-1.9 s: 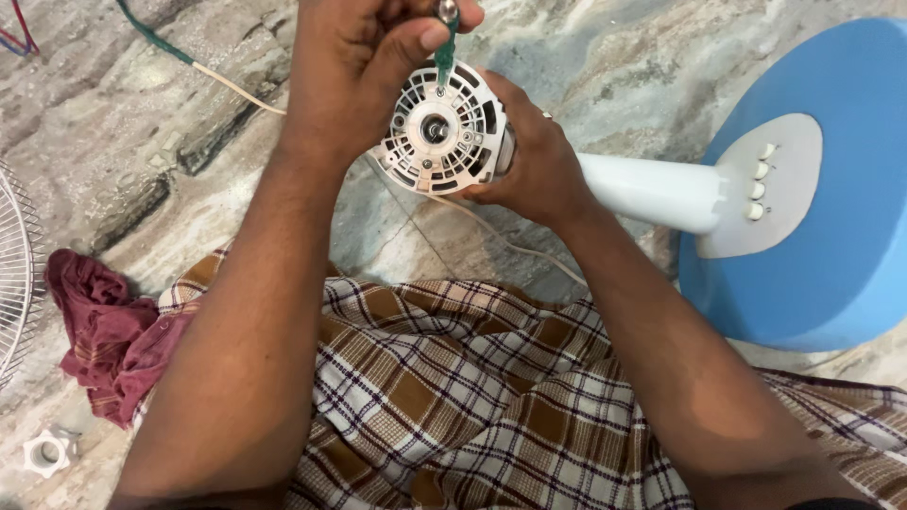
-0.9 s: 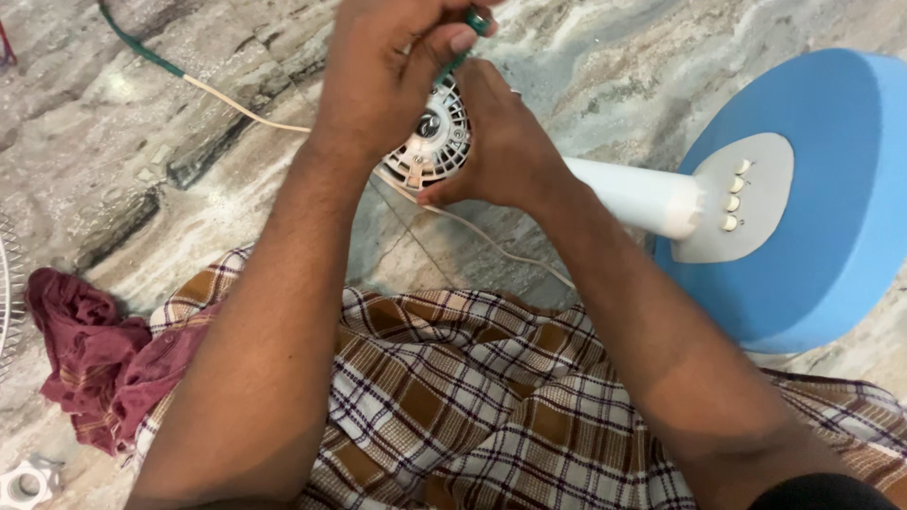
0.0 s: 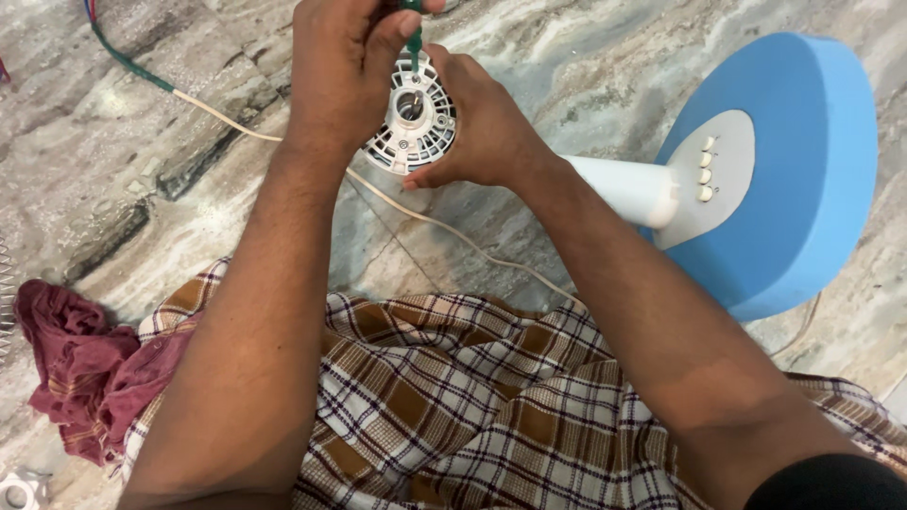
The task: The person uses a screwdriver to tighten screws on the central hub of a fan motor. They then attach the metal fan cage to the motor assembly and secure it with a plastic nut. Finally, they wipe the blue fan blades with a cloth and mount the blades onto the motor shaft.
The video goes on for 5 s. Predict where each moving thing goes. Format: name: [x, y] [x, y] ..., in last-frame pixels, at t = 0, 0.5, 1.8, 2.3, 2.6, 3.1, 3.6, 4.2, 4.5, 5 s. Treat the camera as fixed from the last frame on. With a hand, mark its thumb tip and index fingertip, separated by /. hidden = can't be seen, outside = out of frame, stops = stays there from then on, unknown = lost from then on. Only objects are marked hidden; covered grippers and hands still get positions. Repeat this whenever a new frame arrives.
green-handled screwdriver: [414, 34] [424, 36] [421, 35] [410, 42] [417, 33] [409, 37] [408, 32] [346, 54] [361, 55] [435, 66]
table fan body with white motor and blue base: [607, 187] [611, 189] [611, 187] [613, 186] [613, 186] [615, 188] [612, 192] [617, 193] [626, 198] [639, 192]
left hand: [412, 8]/outside [423, 16]/[431, 1] [430, 26]/outside [440, 20]/outside [430, 26]/outside [430, 34]/outside [413, 7]/outside [356, 62]/[345, 39] [378, 51]/[337, 48] [456, 65]/[432, 52]
right hand: [409, 187]/[420, 40] [411, 189]/[423, 40] [411, 195]/[437, 43] [412, 200]/[433, 45] [413, 197]/[428, 45] [412, 199]/[431, 47] [412, 198]/[421, 55] [421, 188]/[448, 41] [439, 196]/[481, 48] [467, 182]/[513, 70]

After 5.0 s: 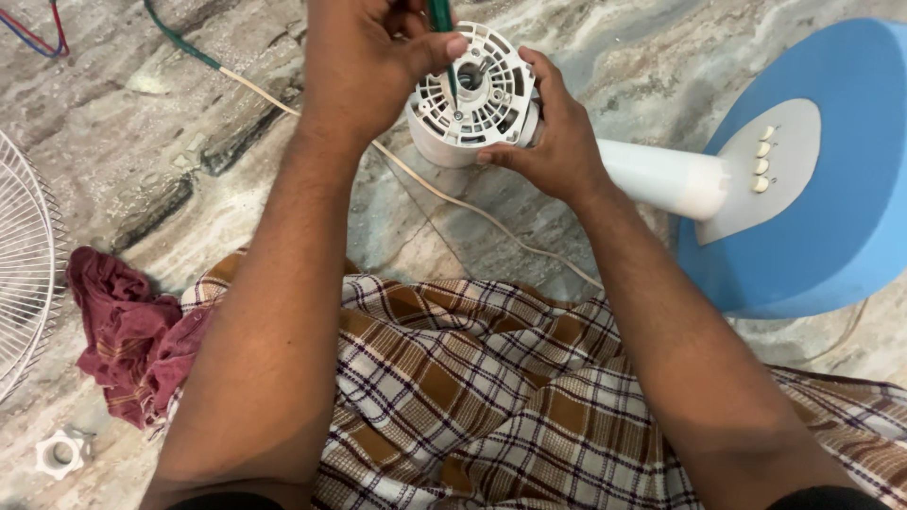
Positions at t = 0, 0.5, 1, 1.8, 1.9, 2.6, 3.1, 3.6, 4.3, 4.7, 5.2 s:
green-handled screwdriver: [445, 40] [459, 49] [468, 54] [474, 66] [470, 74] [470, 57] [475, 61] [480, 67] [485, 63] [484, 77] [477, 79]
left hand: [467, 38]/[442, 24] [484, 56]/[451, 35] [492, 65]/[459, 40] [497, 79]/[521, 31] [501, 70]/[517, 32] [498, 60]/[473, 35] [496, 72]/[494, 25] [497, 75]/[502, 32] [495, 67]/[508, 38] [522, 88]/[528, 62] [505, 75]/[509, 47]

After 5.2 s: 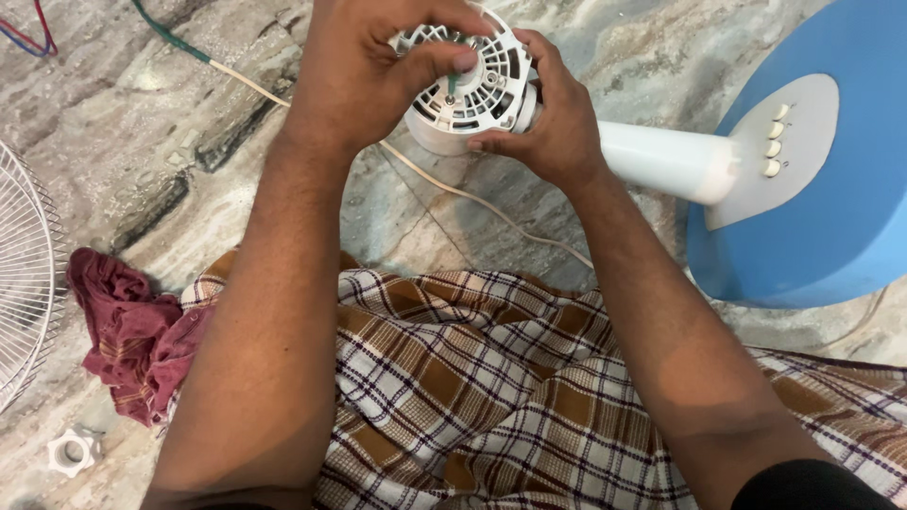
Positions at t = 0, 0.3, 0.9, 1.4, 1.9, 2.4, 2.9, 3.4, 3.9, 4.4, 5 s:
green-handled screwdriver: [453, 62] [440, 64] [447, 71] [451, 71] [335, 30] [371, 68] [389, 94] [482, 34] [497, 46] [518, 49] [512, 52]
table fan body with white motor and blue base: [662, 160] [656, 163] [655, 161] [652, 161] [653, 165] [653, 169] [691, 176] [699, 166] [705, 169] stops
left hand: [482, 56]/[485, 27] [459, 76]/[444, 38] [472, 47]/[476, 37] [464, 62]/[486, 27] outside [406, 65]/[393, 68] [423, 110]/[417, 55] [505, 42]/outside [525, 51]/outside [531, 70]/[548, 5] [536, 45]/outside
right hand: [466, 153]/[512, 36] [465, 157]/[513, 36] [463, 156]/[511, 35] [461, 158]/[513, 32] [463, 156]/[509, 34] [472, 158]/[511, 27] [519, 214]/[549, 75] [503, 216]/[523, 76] [498, 217]/[523, 74] [501, 214]/[529, 68] [504, 217]/[533, 69]

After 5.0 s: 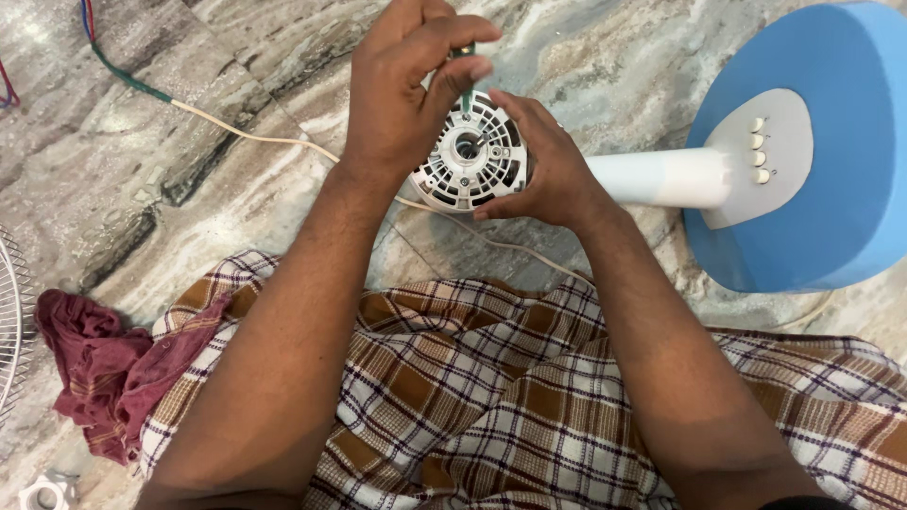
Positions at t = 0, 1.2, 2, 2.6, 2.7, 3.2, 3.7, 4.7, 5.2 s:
green-handled screwdriver: [466, 76] [465, 85] [473, 72] [487, 88] [474, 93] [462, 89] [478, 97] stops
left hand: [487, 70]/[489, 25] [490, 68]/[488, 50] [497, 81]/[497, 47] [503, 101]/[514, 58] [503, 99]/[494, 65] [500, 100]/[488, 73] [498, 117]/[505, 96] [487, 76]/[503, 71] [470, 75]/[491, 71]
right hand: [474, 226]/[491, 87] [474, 225]/[492, 85] [478, 228]/[491, 90] [468, 243]/[487, 105] [468, 244]/[489, 108] [468, 245]/[483, 109] [491, 120]/[481, 129] [483, 127]/[479, 137] [480, 128]/[477, 138]

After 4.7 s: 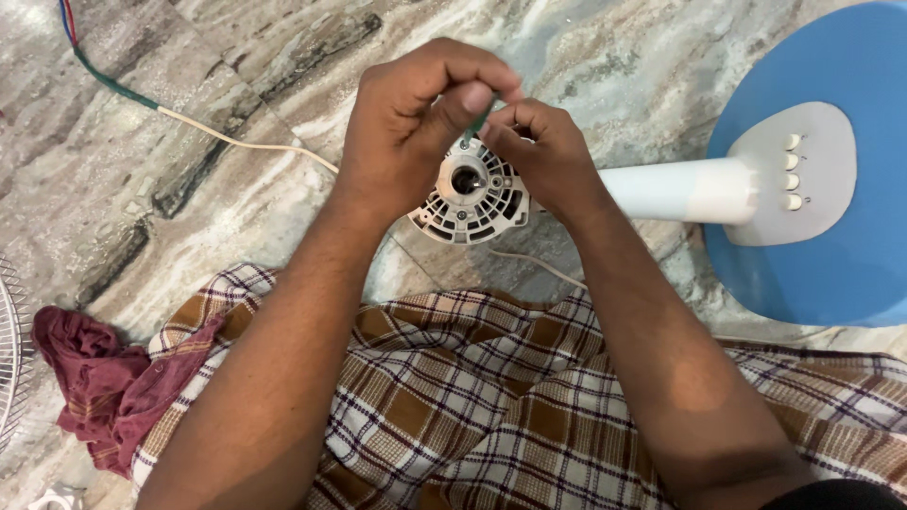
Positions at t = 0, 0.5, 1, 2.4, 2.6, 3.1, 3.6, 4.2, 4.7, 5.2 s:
green-handled screwdriver: [479, 116] [473, 111] [465, 99] [459, 108] [458, 108] [464, 109] [438, 63] [367, 55] [400, 34] [425, 57]
left hand: [485, 91]/[505, 80] [466, 88]/[492, 80] [472, 98]/[484, 71] [469, 90]/[473, 73] [486, 101]/[486, 85] [502, 117]/[472, 94] [419, 26]/[429, 3] [394, 28]/[382, 20] [413, 20]/outside [463, 60]/[441, 22]
right hand: [485, 128]/[483, 137] [483, 129]/[480, 138] [482, 122]/[485, 131] [484, 122]/[483, 131] [483, 125]/[485, 134] [485, 118]/[490, 122] [489, 114]/[485, 74] [459, 233]/[476, 73] [466, 229]/[483, 62] [464, 242]/[465, 72]

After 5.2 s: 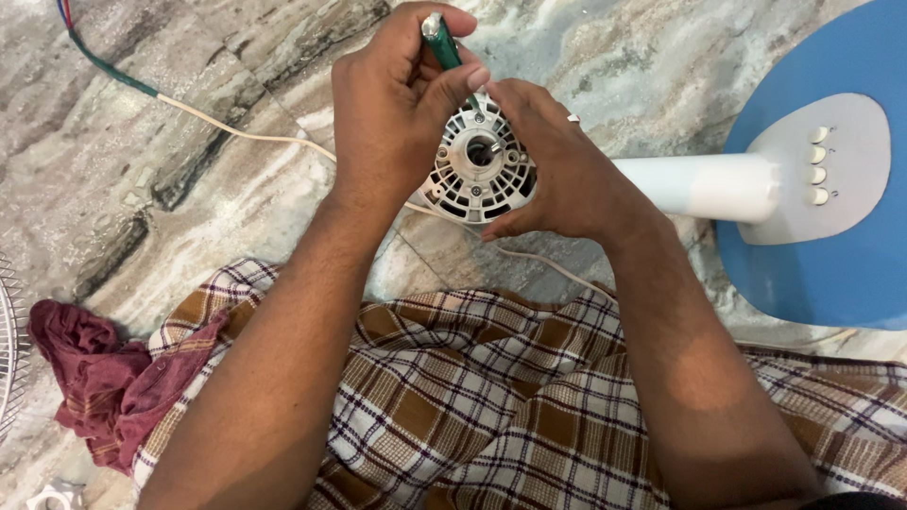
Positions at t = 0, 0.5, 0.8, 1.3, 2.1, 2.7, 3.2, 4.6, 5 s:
green-handled screwdriver: [451, 60] [455, 64] [459, 66] [475, 75] [491, 90] [488, 95] [483, 88] [464, 58] [376, 90]
left hand: [488, 62]/[468, 25] [495, 76]/[474, 29] [496, 83]/[479, 31] [494, 89]/[494, 4] [494, 102]/[527, 30] [482, 105]/[523, 38] [489, 76]/[519, 35] [438, 25]/outside [384, 54]/[376, 21]
right hand: [483, 245]/[489, 74] [485, 246]/[486, 80] [487, 248]/[487, 84] [487, 250]/[494, 76] [486, 251]/[484, 93] [488, 251]/[487, 93] [486, 245]/[487, 90] [486, 241]/[498, 76] [487, 249]/[481, 115]

